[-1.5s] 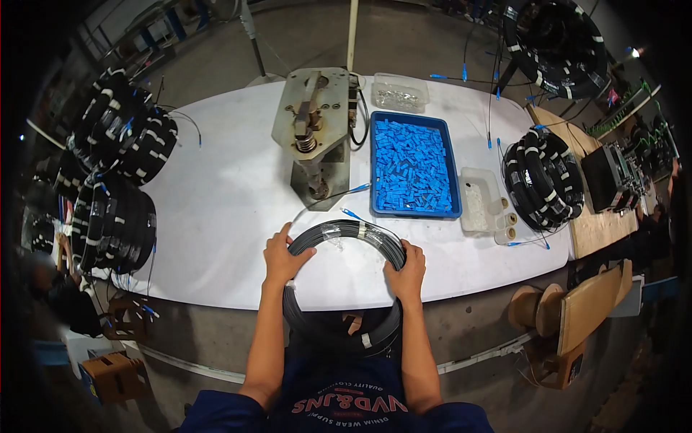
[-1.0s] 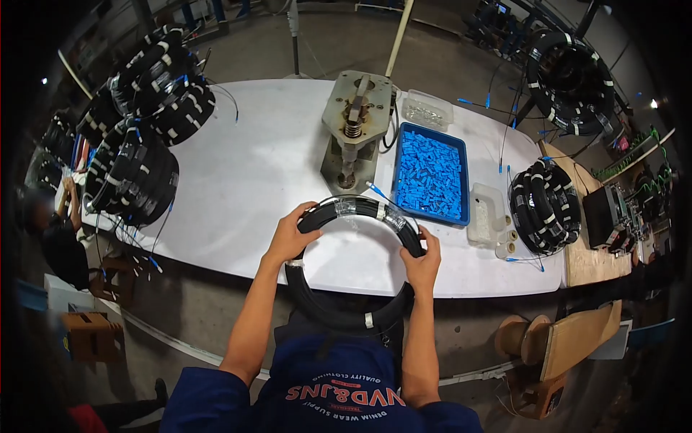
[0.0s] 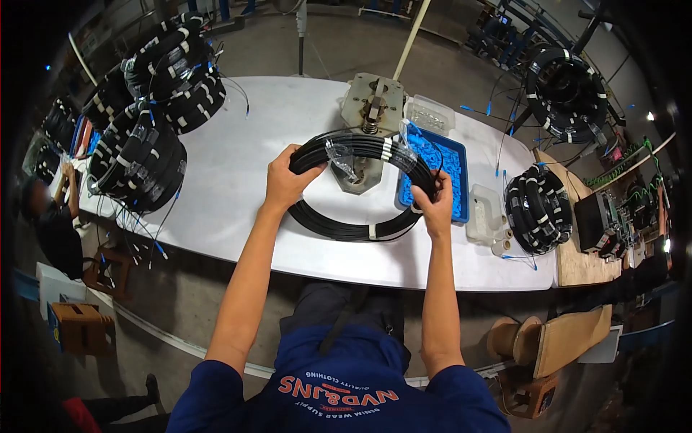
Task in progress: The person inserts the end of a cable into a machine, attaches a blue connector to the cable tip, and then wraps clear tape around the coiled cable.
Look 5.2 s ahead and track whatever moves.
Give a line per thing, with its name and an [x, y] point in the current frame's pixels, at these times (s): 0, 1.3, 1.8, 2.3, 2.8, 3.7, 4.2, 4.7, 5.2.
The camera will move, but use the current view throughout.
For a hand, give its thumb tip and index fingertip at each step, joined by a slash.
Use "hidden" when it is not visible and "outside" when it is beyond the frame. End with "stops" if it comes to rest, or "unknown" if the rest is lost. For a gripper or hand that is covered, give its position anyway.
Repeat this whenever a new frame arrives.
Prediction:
left hand: [323, 166]/[314, 156] [309, 165]/[301, 158] [328, 167]/[323, 142] [333, 175]/[321, 137] [260, 142]/[264, 136] [323, 163]/[313, 151] [335, 153]/[323, 136] [313, 174]/[295, 147] [304, 175]/[293, 152]
right hand: [413, 186]/[429, 172] [409, 210]/[418, 203] [406, 208]/[414, 199] [406, 207]/[413, 198] [406, 208]/[414, 201] [403, 207]/[411, 199] [402, 195]/[411, 189] [399, 207]/[413, 200] [400, 207]/[404, 205]

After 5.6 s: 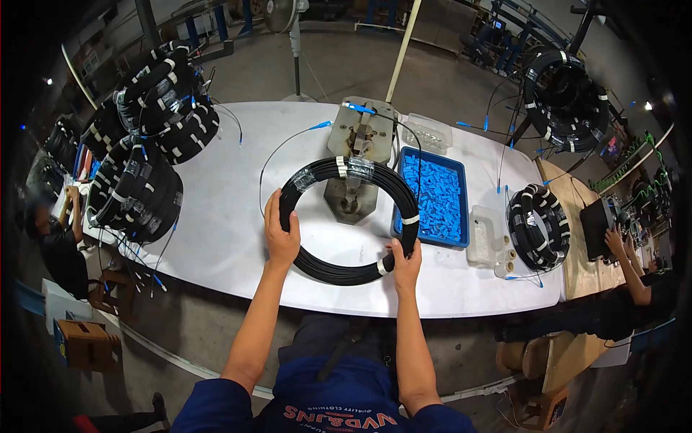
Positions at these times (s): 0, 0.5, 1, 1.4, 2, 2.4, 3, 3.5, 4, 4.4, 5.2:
roll of clear tape: [505, 268] [505, 268] [505, 268] [504, 271] [488, 262] [411, 255] [361, 250] [362, 245] [370, 231] [384, 261] [402, 262]
left hand: [293, 214]/[278, 190] [392, 303]/[397, 289] [482, 289]/[486, 271] [488, 285]/[495, 266] [480, 264]/[484, 249] [399, 259]/[400, 255] [348, 240]/[351, 225] [349, 235]/[349, 233] [336, 194]/[324, 159] [336, 185]/[336, 160] [297, 233]/[288, 234]
right hand: [393, 240]/[398, 236] [431, 281]/[437, 274] [496, 287]/[503, 285] [496, 272]/[507, 271] [488, 273]/[494, 251] [405, 268]/[409, 241] [358, 263]/[364, 236] [355, 256]/[364, 231] [372, 226]/[373, 217] [382, 261]/[384, 249] [408, 260]/[410, 246]

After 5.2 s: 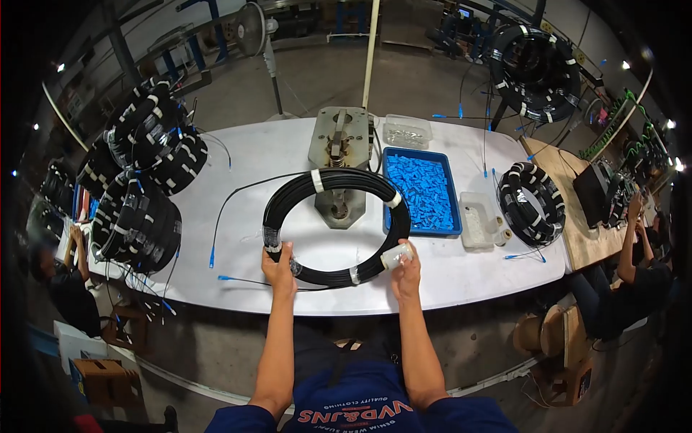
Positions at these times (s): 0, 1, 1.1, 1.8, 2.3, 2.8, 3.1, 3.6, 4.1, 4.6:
black cable coil with blue connectors: [336, 227] [334, 219] [336, 220] [321, 223] [323, 223] [325, 225] stops
roll of clear tape: [396, 257] [376, 220] [376, 222] [366, 207] [380, 211] [339, 214] [338, 214] [330, 217] [328, 217] [333, 182]
left hand: [291, 243]/[283, 245] [311, 230]/[298, 203] [314, 191]/[298, 152] [301, 196]/[306, 169] [312, 189]/[320, 172] [328, 211]/[338, 169] [337, 212]/[334, 171] [336, 197]/[323, 188] [332, 202]/[329, 191] [336, 201]/[323, 155]
right hand: [401, 254]/[401, 240] [362, 237]/[371, 208] [362, 238]/[372, 208] [349, 219]/[360, 191] [379, 204]/[386, 193] [349, 205]/[341, 202] [350, 206]/[342, 204] [334, 214]/[335, 201] [324, 214]/[330, 190] [337, 200]/[349, 173]

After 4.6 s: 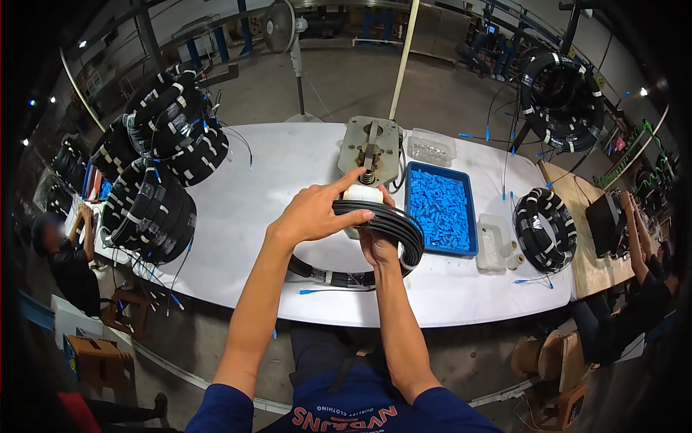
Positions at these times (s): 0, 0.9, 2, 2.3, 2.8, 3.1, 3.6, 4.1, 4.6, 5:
roll of clear tape: [363, 196] [359, 190] [363, 165] [361, 166] [351, 232] [358, 255] [355, 261] [358, 256] [361, 259] [355, 269]
left hand: [368, 217]/[358, 169] [368, 216]/[344, 161] [363, 210]/[350, 202] [363, 207]/[347, 204] [356, 197]/[337, 201] [359, 202]/[340, 203] [360, 205]/[342, 207] [358, 205]/[344, 204] [348, 211]/[347, 198] [348, 212]/[348, 198]
right hand: [367, 215]/[379, 188] [360, 188]/[363, 194] [360, 161]/[370, 148] [359, 156]/[374, 147] [362, 231]/[375, 216] [359, 233]/[366, 231] [350, 241]/[359, 238] [355, 240]/[363, 245] [359, 237]/[366, 244] [348, 246]/[358, 243]

